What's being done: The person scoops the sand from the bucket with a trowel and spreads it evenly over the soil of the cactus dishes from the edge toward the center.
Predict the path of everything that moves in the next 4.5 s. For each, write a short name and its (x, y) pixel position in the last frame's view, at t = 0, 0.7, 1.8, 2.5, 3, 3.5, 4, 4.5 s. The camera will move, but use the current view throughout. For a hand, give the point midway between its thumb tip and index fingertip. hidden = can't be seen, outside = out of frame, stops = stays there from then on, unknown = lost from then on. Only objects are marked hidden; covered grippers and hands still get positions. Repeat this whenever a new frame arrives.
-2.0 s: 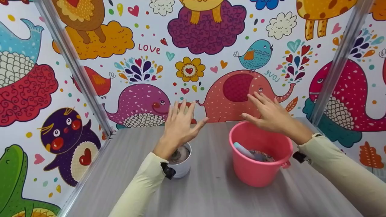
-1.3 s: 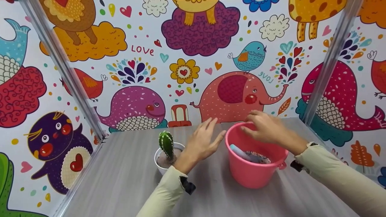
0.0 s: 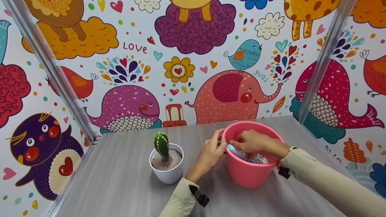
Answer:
light blue plastic trowel: (239, 154) (239, 148) (247, 151) (252, 146) (251, 150) (249, 155) (248, 155) (245, 150)
right hand: (232, 151) (234, 146) (254, 151) (255, 143) (255, 146) (253, 154) (251, 156) (252, 152)

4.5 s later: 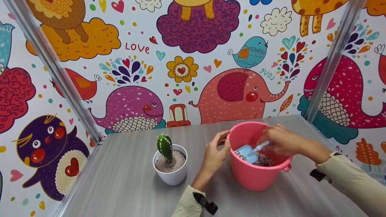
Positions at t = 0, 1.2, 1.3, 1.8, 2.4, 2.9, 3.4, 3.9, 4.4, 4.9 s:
light blue plastic trowel: (251, 152) (255, 139) (255, 138) (246, 136) (224, 140) (218, 144) (208, 146) (198, 149) (196, 150) (194, 149)
left hand: (230, 139) (228, 138) (226, 138) (213, 137) (171, 132) (162, 143) (168, 156) (170, 160) stops
right hand: (258, 154) (265, 142) (264, 142) (256, 139) (234, 142) (228, 147) (218, 149) (208, 150) (206, 151) (204, 149)

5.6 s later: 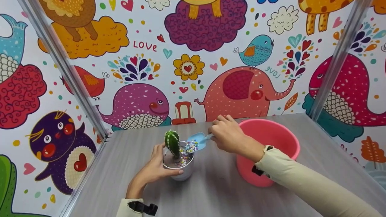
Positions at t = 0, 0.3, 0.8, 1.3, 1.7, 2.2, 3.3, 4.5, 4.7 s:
light blue plastic trowel: (200, 140) (200, 140) (199, 140) (198, 140) (198, 138) (196, 137) (208, 132) (262, 128) (263, 135)
left hand: (175, 159) (174, 157) (174, 157) (174, 156) (173, 156) (173, 156) (162, 140) (192, 138) (204, 138)
right hand: (211, 140) (211, 140) (210, 139) (210, 138) (210, 136) (207, 135) (221, 136) (274, 135) (276, 139)

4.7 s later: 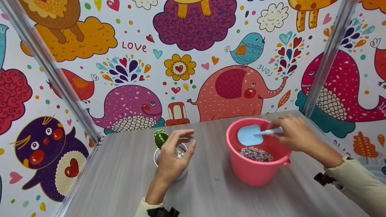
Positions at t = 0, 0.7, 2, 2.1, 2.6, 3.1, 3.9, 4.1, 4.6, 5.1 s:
light blue plastic trowel: (256, 134) (251, 142) (252, 152) (252, 152) (252, 151) (251, 150) (254, 141) stops
left hand: (195, 140) (226, 144) (232, 143) stops
right hand: (269, 138) (257, 141) (257, 152) (257, 154) (258, 154) (260, 151) (262, 145) stops

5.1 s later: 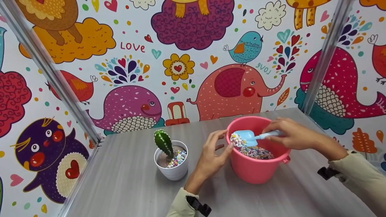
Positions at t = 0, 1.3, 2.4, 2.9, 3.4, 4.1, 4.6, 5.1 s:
light blue plastic trowel: (253, 138) (228, 139) (203, 144) (199, 143) (195, 144) (192, 140) stops
left hand: (230, 140) (183, 137) (159, 144) (168, 156) stops
right hand: (263, 143) (240, 144) (215, 146) (209, 146) (205, 146) (204, 142) stops

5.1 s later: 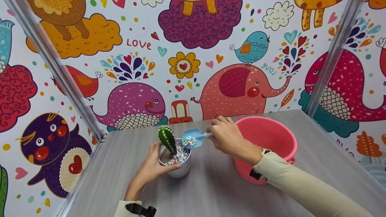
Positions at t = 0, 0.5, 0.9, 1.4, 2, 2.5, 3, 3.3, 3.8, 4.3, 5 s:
light blue plastic trowel: (196, 137) (196, 137) (196, 136) (195, 136) (195, 135) (194, 135) (194, 135) (195, 134) (207, 128) (229, 123) (253, 127)
left hand: (172, 153) (173, 153) (171, 153) (173, 154) (172, 154) (173, 154) (171, 155) (171, 155) (166, 146) (163, 133) (204, 140)
right hand: (207, 139) (208, 139) (207, 138) (206, 137) (206, 136) (205, 136) (204, 135) (207, 135) (218, 135) (240, 132) (266, 135)

